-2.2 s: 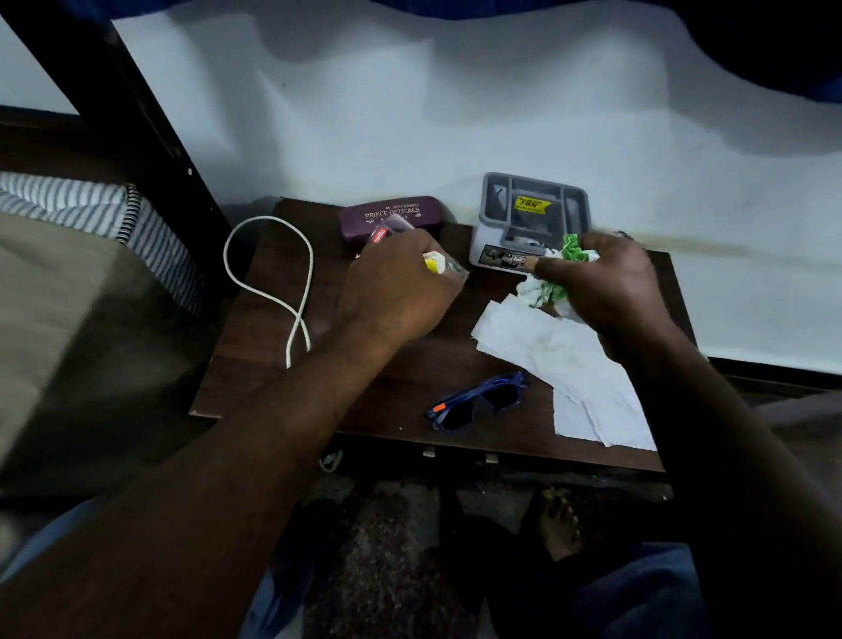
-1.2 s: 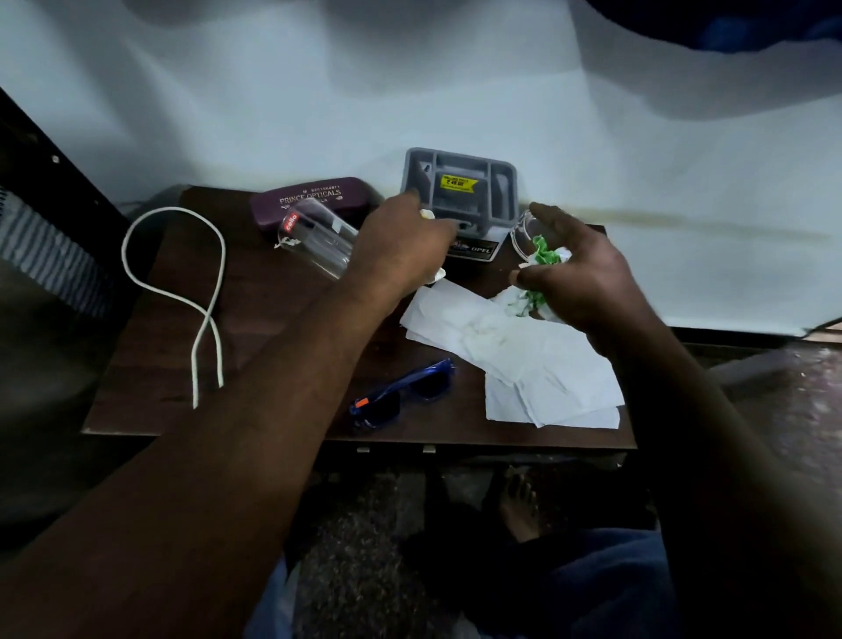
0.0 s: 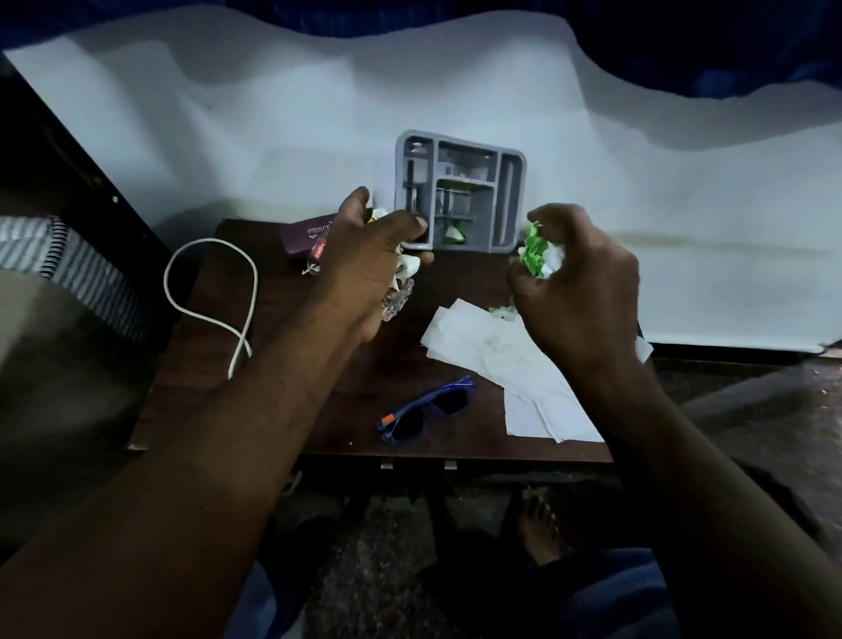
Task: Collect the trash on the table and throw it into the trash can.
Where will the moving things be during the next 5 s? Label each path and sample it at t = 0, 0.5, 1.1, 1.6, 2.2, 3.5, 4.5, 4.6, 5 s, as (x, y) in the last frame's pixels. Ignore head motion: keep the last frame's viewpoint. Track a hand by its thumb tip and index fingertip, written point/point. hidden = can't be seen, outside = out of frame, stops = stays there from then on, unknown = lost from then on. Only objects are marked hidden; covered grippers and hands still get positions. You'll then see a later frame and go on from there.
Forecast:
crumpled green and white wrappers: (537, 253) (472, 305) (481, 290) (567, 254) (534, 305) (531, 294) (412, 317) (407, 324) (447, 323)
crumpled yellow and white wrappers: (399, 270) (428, 261) (430, 264) (412, 274) (434, 254) (452, 268) (277, 352) (273, 358) (294, 353)
grey plastic desk organizer: (457, 194) (501, 212) (501, 213) (470, 195) (514, 215) (467, 231) stops
left hand: (416, 231)/(366, 196) (470, 247)/(422, 191) (468, 258)/(426, 200) (423, 255)/(421, 235) (475, 272)/(440, 183) (456, 234)/(447, 204) (294, 314)/(285, 300) (294, 320)/(298, 296) (310, 313)/(322, 272)
right hand: (521, 260)/(533, 217) (472, 315)/(468, 268) (471, 289)/(476, 259) (538, 260)/(556, 246) (511, 276)/(506, 282) (513, 302)/(522, 274) (398, 320)/(391, 313) (393, 330)/(387, 321) (429, 327)/(427, 318)

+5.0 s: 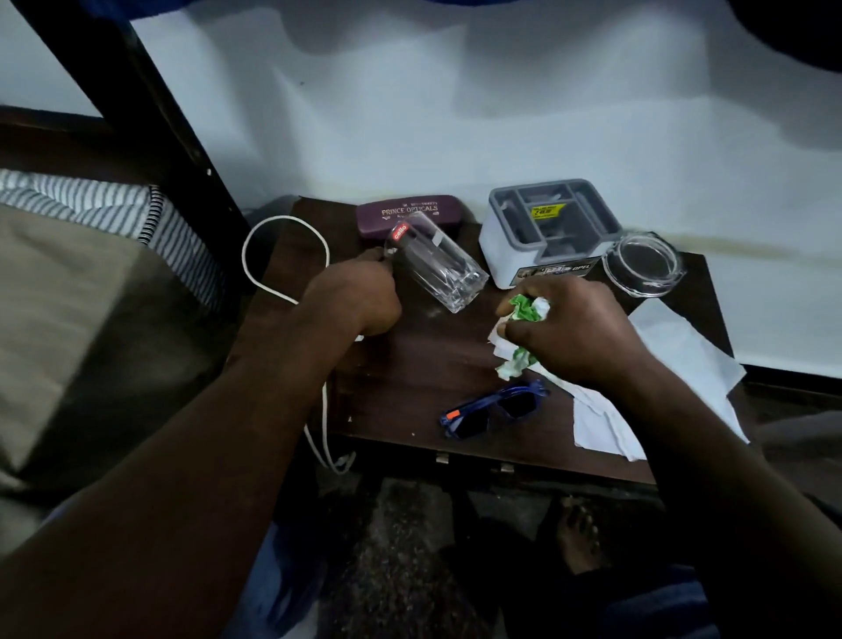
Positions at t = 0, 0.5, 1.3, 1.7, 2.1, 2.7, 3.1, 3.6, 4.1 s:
crumpled green and white wrappers: (524, 323) (637, 306) (574, 366) (621, 333) (630, 340) outside outside outside outside
crumpled yellow and white wrappers: (359, 337) (424, 286) (500, 380) (528, 384) (629, 356) hidden hidden hidden outside
left hand: (380, 299)/(392, 258) (451, 307)/(438, 302) (546, 327)/(556, 339) (599, 325)/(586, 330) (640, 351)/(628, 363) outside outside outside outside
right hand: (504, 325)/(503, 316) (625, 315)/(618, 300) (576, 379)/(562, 350) (609, 304)/(595, 310) (653, 322)/(633, 320) outside outside outside outside

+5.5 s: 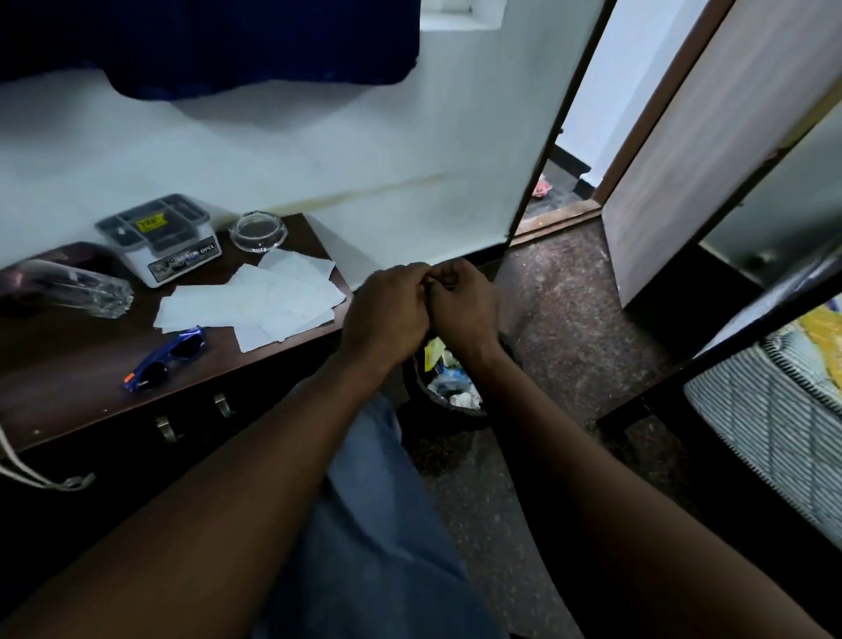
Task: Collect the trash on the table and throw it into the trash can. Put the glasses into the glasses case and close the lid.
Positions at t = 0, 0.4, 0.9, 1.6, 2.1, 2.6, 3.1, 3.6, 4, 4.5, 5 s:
maroon glasses case: (55, 261) (55, 261) (55, 261) (55, 261) (42, 267) (20, 267) outside (44, 313) (32, 301) (26, 291) (45, 284)
left hand: (421, 288)/(430, 277) (219, 282)/(238, 245) (69, 354)/(81, 306) (54, 304)/(85, 283) outside outside outside outside (24, 324)/(18, 308) outside (17, 310)/outside
right hand: (432, 285)/(429, 278) (249, 269)/(232, 258) (101, 332)/(88, 312) (75, 346)/(68, 295) (52, 331)/(60, 304) (59, 323)/(67, 299) (15, 290)/(38, 243) (56, 333)/(51, 258) (65, 325)/(50, 267) (62, 295)/(47, 241) (34, 292)/(37, 236)

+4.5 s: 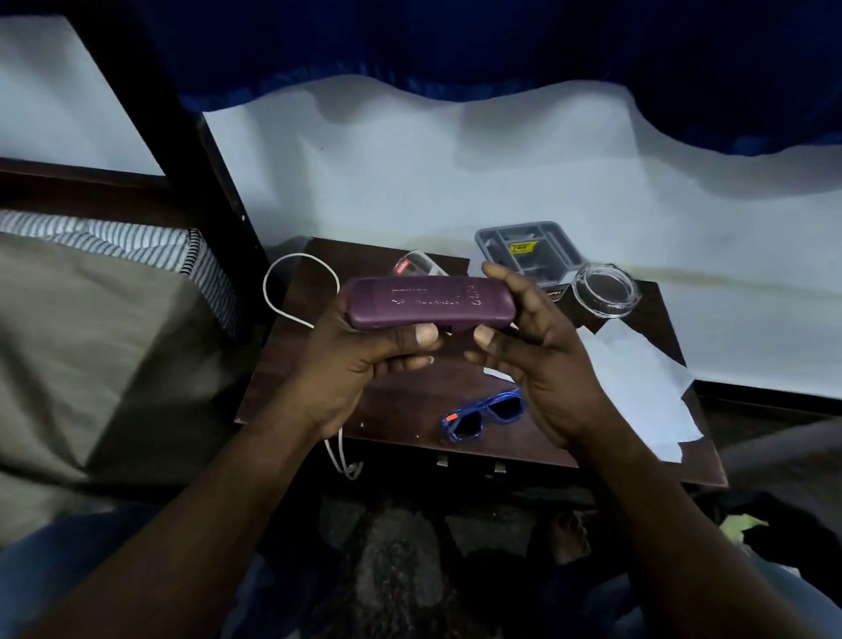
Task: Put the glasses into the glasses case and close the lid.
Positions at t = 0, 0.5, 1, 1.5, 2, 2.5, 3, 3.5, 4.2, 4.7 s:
maroon glasses case: (429, 302) (450, 305) (457, 309) (453, 317) (443, 315) (474, 310) (469, 317) (454, 309) (419, 294) (439, 314)
blue sunglasses: (483, 414) (483, 414) (483, 414) (483, 414) (483, 414) (483, 414) (483, 414) (483, 414) (479, 420) (461, 335)
left hand: (432, 336)/(421, 301) (447, 350)/(419, 293) (454, 345)/(432, 299) (457, 345)/(431, 313) (456, 338)/(442, 316) (454, 376)/(453, 310) (415, 342)/(436, 320) (400, 328)/(417, 309) (374, 301)/(386, 306) (389, 317)/(407, 314)
right hand: (475, 338)/(486, 272) (469, 337)/(492, 272) (474, 344)/(498, 286) (471, 337)/(470, 299) (489, 347)/(472, 298) (529, 281)/(512, 300) (505, 312)/(499, 298) (503, 328)/(502, 317) (487, 412)/(480, 398) (475, 327)/(467, 315)

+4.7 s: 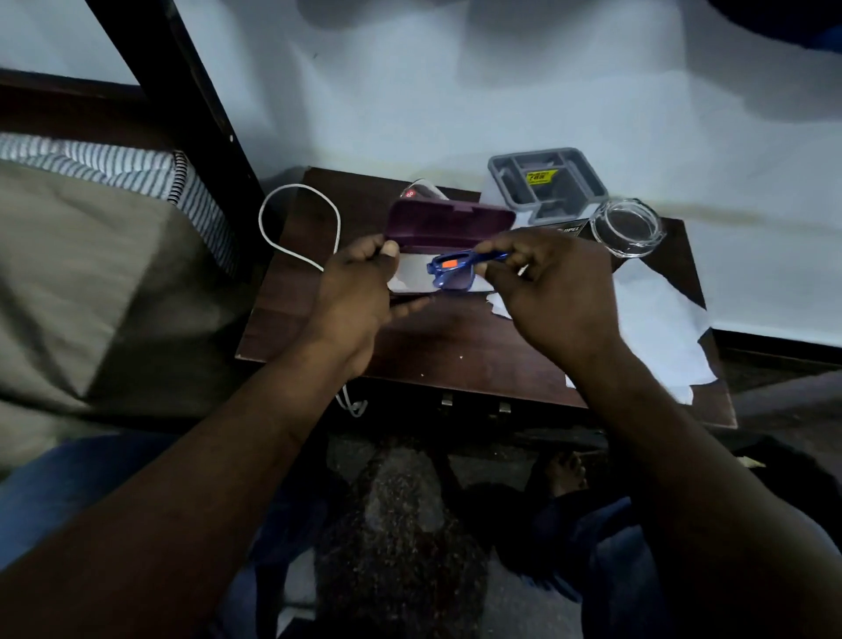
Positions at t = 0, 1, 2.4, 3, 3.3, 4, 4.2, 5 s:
maroon glasses case: (447, 246) (449, 235) (440, 252) (378, 177) (402, 177) (433, 177) (426, 183) (430, 192)
blue sunglasses: (471, 265) (440, 260) hidden hidden hidden hidden hidden hidden
clear drinking glass: (422, 192) (422, 192) (422, 192) (422, 192) (422, 192) (422, 192) (422, 192) (468, 231)
left hand: (393, 247)/(413, 246) (381, 246)/(392, 247) (416, 254)/(409, 228) (364, 177)/(350, 171) (385, 179)/(369, 165) (413, 198)/(404, 161) (400, 201)/(398, 164) (405, 212)/(404, 163)
right hand: (486, 258)/(477, 245) (548, 188)/(552, 207) (487, 239)/(487, 240) (443, 280)/(470, 221) (453, 269)/(477, 218) (449, 273)/(469, 232) (448, 274)/(468, 233) (466, 253)/(487, 222)

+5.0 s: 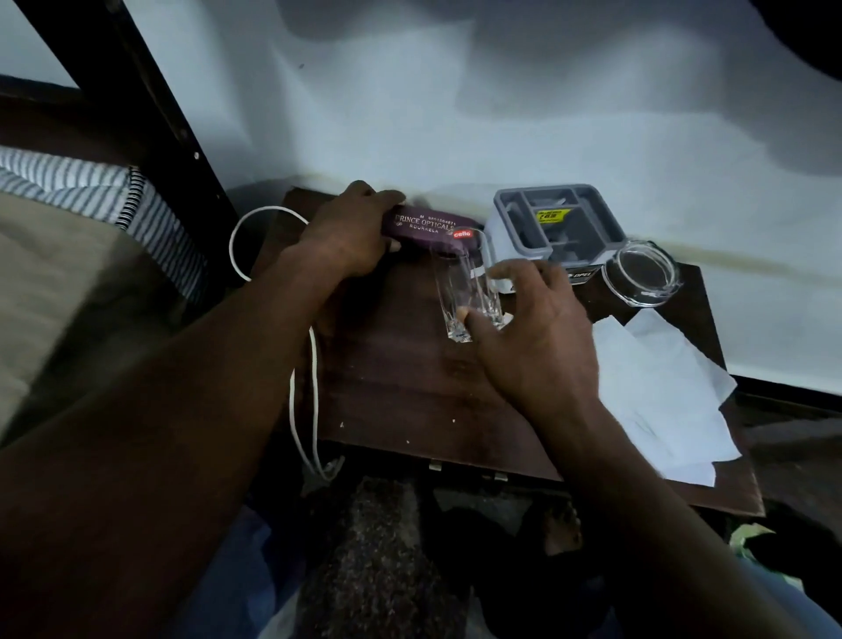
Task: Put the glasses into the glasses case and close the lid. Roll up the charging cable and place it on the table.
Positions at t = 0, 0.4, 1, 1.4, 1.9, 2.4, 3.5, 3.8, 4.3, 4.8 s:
clear drinking glass: (470, 285) (453, 287) stops
white charging cable: (292, 316) (292, 316) (292, 316) (292, 316) (272, 344) (274, 627) hidden hidden hidden hidden
left hand: (397, 245)/(399, 190) (390, 244)/(397, 190) (390, 244)/(399, 186) (382, 248)/(387, 184) (319, 321)/(292, 272) (374, 410)/(363, 371) outside outside outside outside
right hand: (466, 306)/(491, 270) (520, 286)/(542, 257) (464, 309)/(492, 271) (465, 307)/(492, 270) (459, 331)/(475, 295) (386, 512)/(412, 431) outside outside outside outside

